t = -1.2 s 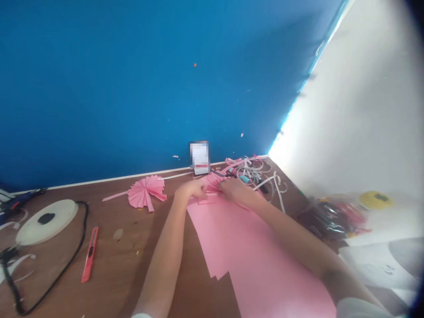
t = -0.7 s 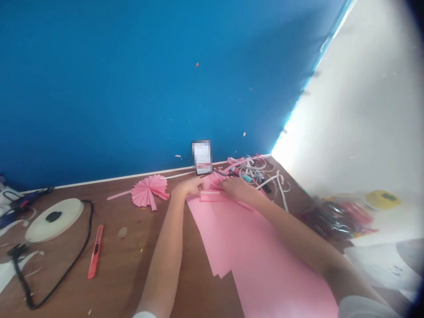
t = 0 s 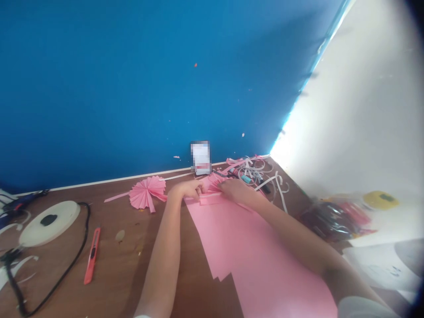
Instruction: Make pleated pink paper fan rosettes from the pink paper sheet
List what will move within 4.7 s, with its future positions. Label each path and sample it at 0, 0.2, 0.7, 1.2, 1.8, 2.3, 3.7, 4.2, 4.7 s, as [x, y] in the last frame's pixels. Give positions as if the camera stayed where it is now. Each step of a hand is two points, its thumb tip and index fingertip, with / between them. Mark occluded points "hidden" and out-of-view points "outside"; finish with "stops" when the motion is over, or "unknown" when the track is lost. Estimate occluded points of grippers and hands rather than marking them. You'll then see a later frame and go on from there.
pink pleated paper fan: [212, 186] [211, 186] [217, 188] [215, 187] [212, 187] [212, 186] [207, 189] [205, 192] [207, 195]
left hand: [197, 201]/[204, 194] [198, 201]/[203, 194] [206, 201]/[205, 198] [201, 197]/[201, 197] [198, 196]/[197, 195] [202, 195]/[199, 193] [211, 182]/[211, 174] [213, 183]/[216, 171] [213, 190]/[218, 175]
right hand: [226, 192]/[224, 192] [226, 193]/[224, 192] [230, 189]/[232, 181] [231, 189]/[233, 186] [229, 193]/[230, 194] [235, 189]/[231, 189] [227, 185]/[220, 186] [224, 183]/[215, 186] [223, 181]/[213, 181]

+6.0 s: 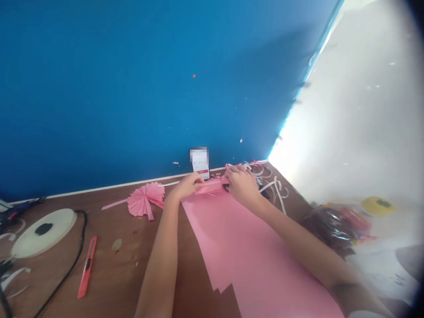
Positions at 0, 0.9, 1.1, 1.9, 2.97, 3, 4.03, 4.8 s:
pink pleated paper fan: [212, 186] [212, 188] [213, 186] [213, 185] [217, 177] [218, 178] [212, 182] [215, 185]
left hand: [204, 184]/[203, 187] [198, 188]/[201, 185] [200, 190]/[202, 189] [202, 187]/[203, 189] [211, 199]/[206, 205] [213, 199]/[207, 206] [212, 186]/[209, 185] [211, 183]/[209, 184]
right hand: [234, 181]/[227, 178] [236, 181]/[228, 174] [237, 180]/[229, 171] [237, 181]/[230, 175] [232, 180]/[225, 177] [232, 180]/[226, 176] [226, 181]/[218, 182] [226, 183]/[223, 183]

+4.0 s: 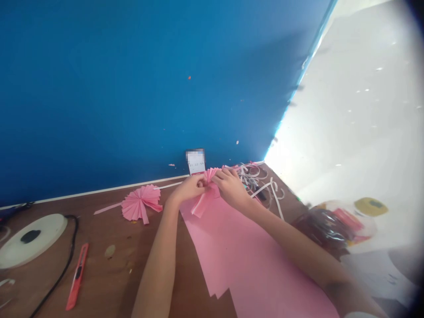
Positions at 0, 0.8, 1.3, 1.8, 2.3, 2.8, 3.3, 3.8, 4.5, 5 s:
pink pleated paper fan: [209, 185] [211, 188] [209, 194] [204, 208] [196, 215] stops
left hand: [209, 188]/[205, 188] [208, 186]/[206, 186] [205, 187]/[202, 188] [205, 195]/[199, 195] [198, 206]/[195, 202] [211, 181]/[207, 177] [210, 170]/[213, 174] [214, 173]/[215, 175] [219, 182]/[225, 178] [213, 176]/[217, 181]
right hand: [223, 183]/[215, 184] [223, 186]/[219, 185] [238, 190]/[238, 190] [238, 186]/[236, 185] [238, 179]/[234, 175] [228, 170]/[221, 166] [221, 170]/[218, 166] [226, 175]/[218, 165] [223, 180]/[217, 176] [223, 175]/[217, 169]

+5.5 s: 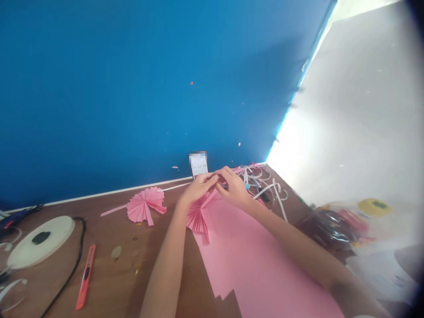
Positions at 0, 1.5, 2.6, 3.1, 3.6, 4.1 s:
right hand: [219, 181]/[214, 177] [223, 180]/[220, 180] [228, 175]/[225, 172] [222, 178]/[225, 170] [238, 165]/[240, 162] unknown

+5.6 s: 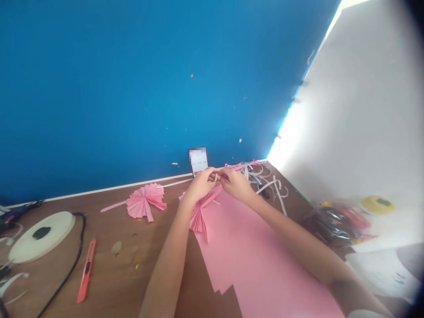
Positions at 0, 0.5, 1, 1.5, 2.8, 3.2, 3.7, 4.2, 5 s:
thin white tape roll: [213, 181] [215, 185] [209, 189] [206, 189] [202, 182] [201, 179] [202, 178] [207, 179] [203, 191]
left hand: [218, 183]/[223, 173] [216, 182]/[223, 172] [214, 178]/[216, 181] [214, 181]/[216, 184] [217, 182]/[214, 187] [216, 179]/[216, 183] [217, 177]/[218, 182] [215, 179]/[215, 181] [216, 186]/[215, 187]
right hand: [224, 179]/[220, 179] [226, 177]/[219, 178] [224, 178]/[220, 184] [217, 177]/[221, 184] [225, 177]/[222, 179] [224, 175]/[224, 179] [225, 175]/[222, 178] [224, 176]/[220, 176] [220, 182]/[223, 189]

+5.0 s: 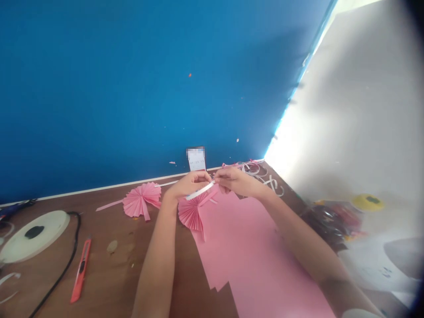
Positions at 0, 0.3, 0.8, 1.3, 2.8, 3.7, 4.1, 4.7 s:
thin white tape roll: [200, 190] [196, 186] [196, 186] [191, 196] [201, 198] [196, 196] [199, 192] [196, 192]
left hand: [212, 185]/[212, 186] [210, 184]/[210, 182] [209, 183]/[210, 183] [206, 196]/[208, 196] [214, 197]/[214, 197] [210, 196]/[211, 197] [212, 194]/[212, 195] [209, 193]/[208, 197]
right hand: [217, 181]/[219, 188] [215, 176]/[218, 183] [216, 175]/[216, 184] [215, 193]/[216, 194] [218, 184]/[217, 189] [218, 193]/[225, 198] [221, 191]/[222, 196] [223, 180]/[227, 184]

